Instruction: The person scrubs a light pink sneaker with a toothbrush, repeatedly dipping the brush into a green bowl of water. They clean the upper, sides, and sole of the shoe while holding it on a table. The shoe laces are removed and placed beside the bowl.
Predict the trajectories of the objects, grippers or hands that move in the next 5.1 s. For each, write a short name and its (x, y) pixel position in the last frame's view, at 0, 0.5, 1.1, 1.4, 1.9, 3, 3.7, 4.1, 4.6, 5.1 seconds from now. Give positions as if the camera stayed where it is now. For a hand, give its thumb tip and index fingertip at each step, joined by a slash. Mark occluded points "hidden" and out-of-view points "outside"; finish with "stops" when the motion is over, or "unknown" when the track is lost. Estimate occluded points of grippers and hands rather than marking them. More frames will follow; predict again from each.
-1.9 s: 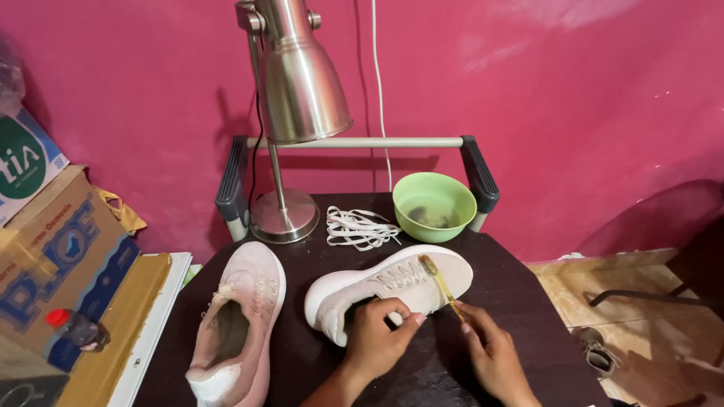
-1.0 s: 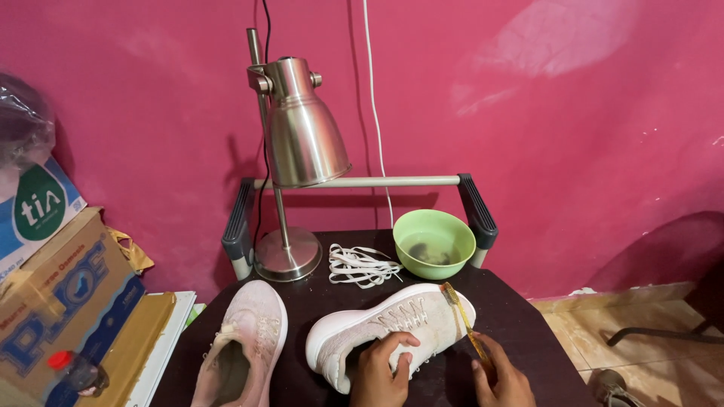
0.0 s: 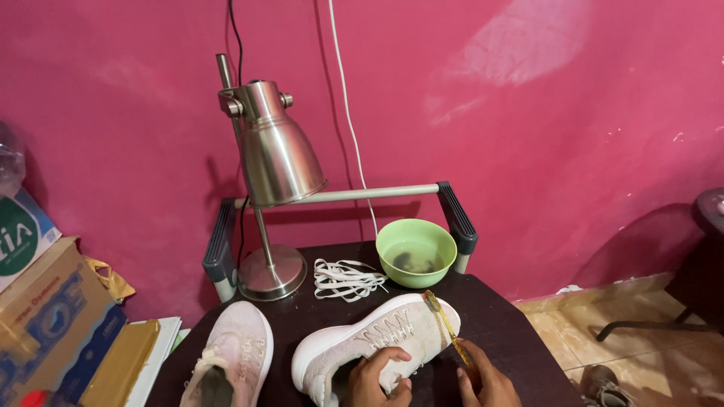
light pink sneaker: (376, 341) (377, 340) (380, 338) (379, 340) (377, 338) (377, 339) (357, 337) (350, 354) (346, 351) (346, 349)
yellow toothbrush: (450, 331) (464, 329) (468, 322) (492, 318) (499, 321) (462, 337) (449, 335) (420, 358) (421, 349) (403, 361)
left hand: (402, 387)/(407, 360) (389, 394)/(387, 353) (389, 363)/(378, 349) (389, 379)/(391, 378) (422, 382)/(387, 351) (391, 371)/(394, 351) (354, 332)/(343, 316) (359, 335)/(351, 313) (349, 334)/(347, 304) (348, 333)/(346, 303)
right hand: (462, 373)/(460, 340) (478, 369)/(473, 335) (474, 365)/(477, 338) (488, 362)/(501, 335) (492, 364)/(507, 340) (477, 375)/(467, 343) (469, 378)/(458, 346) (440, 392)/(427, 368) (443, 388)/(429, 357) (430, 399)/(410, 367)

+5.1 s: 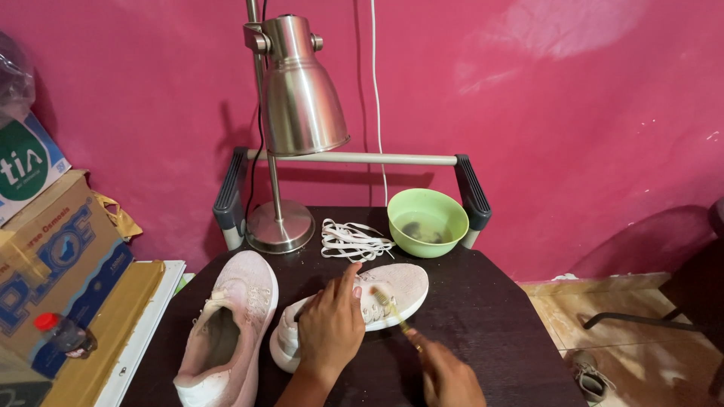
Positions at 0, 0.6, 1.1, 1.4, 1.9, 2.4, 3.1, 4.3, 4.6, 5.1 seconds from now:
yellow toothbrush: (404, 324) (446, 309) (438, 316) (451, 304) (448, 310) (438, 316) (448, 311) (444, 308) (427, 323) (442, 315)
left hand: (355, 292)/(356, 263) (348, 286)/(352, 265) (328, 283)/(340, 266) (328, 286)/(341, 268) (326, 281)/(337, 266) (322, 280)/(334, 267) (318, 283)/(332, 266) (327, 282)/(336, 269) stops
right hand: (426, 362)/(410, 330) (462, 348)/(450, 315) (454, 347)/(442, 323) (465, 338)/(457, 314) (460, 343)/(454, 319) (449, 349)/(443, 326) (459, 344)/(454, 318) (457, 339)/(451, 317) (441, 349)/(433, 329) (453, 340)/(448, 320)

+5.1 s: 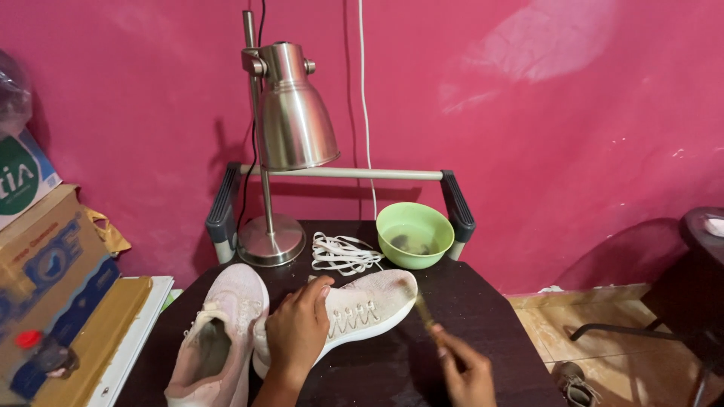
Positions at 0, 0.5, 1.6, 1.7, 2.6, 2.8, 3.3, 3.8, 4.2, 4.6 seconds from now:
light pink sneaker: (337, 314) (343, 334) stops
yellow toothbrush: (430, 323) (431, 315) (418, 329) (416, 327) (415, 327) (414, 328) (412, 328) (416, 324) (416, 325) (429, 317)
left hand: (321, 294)/(331, 282) (353, 313)/(362, 300) (351, 312)/(356, 285) (354, 310)/(353, 285) (355, 309)/(359, 297) (364, 309)/(360, 305) (351, 311)/(358, 304) (355, 311)/(364, 303) (364, 309)/(355, 289) (375, 338)/(362, 284)
right hand: (441, 348)/(436, 328) (444, 345)/(442, 325) (434, 356)/(427, 333) (431, 354)/(425, 332) (435, 359)/(426, 335) (433, 358)/(426, 333) (430, 357)/(422, 334) (435, 351)/(427, 334) (433, 349)/(425, 335) (445, 349)/(441, 325)

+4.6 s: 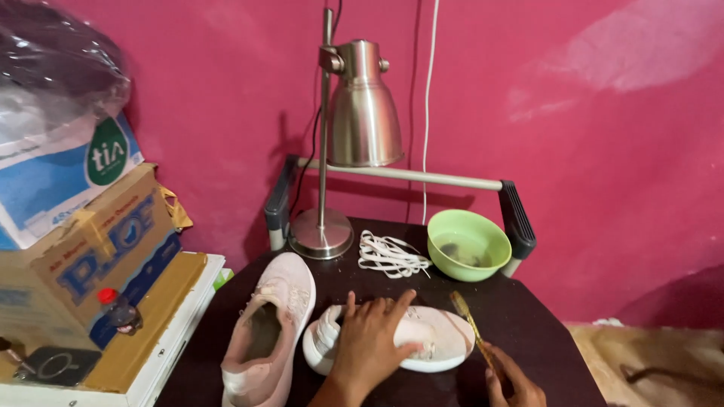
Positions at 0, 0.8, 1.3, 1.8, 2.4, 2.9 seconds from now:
light pink sneaker: (389, 339) (388, 321) (387, 318) (386, 318) (387, 324) (382, 327)
yellow toothbrush: (476, 335) (471, 348) (487, 344) (465, 354) (470, 344) (485, 337)
left hand: (420, 348)/(411, 291) (405, 300)/(391, 260) (400, 296)/(383, 255) (397, 295)/(379, 254) (400, 304)/(381, 257) (405, 316)/(384, 272)
right hand: (491, 372)/(490, 345) (493, 380)/(484, 357) (503, 376)/(493, 357) (495, 378)/(486, 357) (490, 378)/(483, 358) (505, 372)/(494, 354)

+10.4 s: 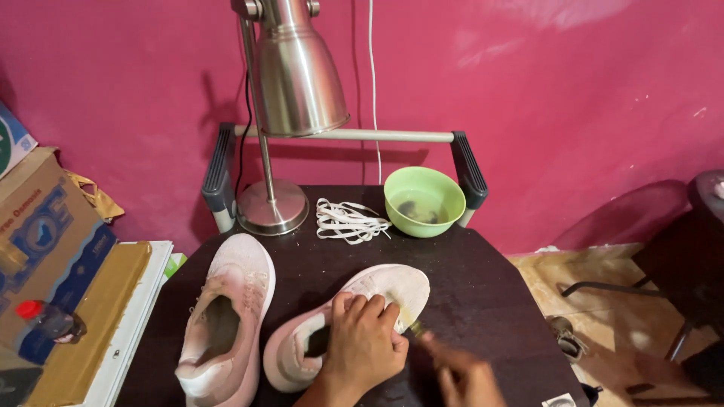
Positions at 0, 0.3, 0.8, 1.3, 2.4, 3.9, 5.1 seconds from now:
yellow toothbrush: (421, 333) (434, 309) (427, 320) (438, 316) (447, 207) (451, 219) (454, 220)
left hand: (392, 334)/(391, 320) (393, 333)/(388, 321) (389, 333)/(385, 324) (384, 327)/(383, 315) (376, 313)/(372, 272) (368, 306)/(375, 278) (364, 299)/(375, 272)
right hand: (445, 357)/(433, 330) (447, 345)/(434, 318) (435, 345)/(415, 311) (461, 353)/(446, 324) (462, 213)/(449, 203) (467, 247)/(457, 221) (471, 250)/(465, 226)

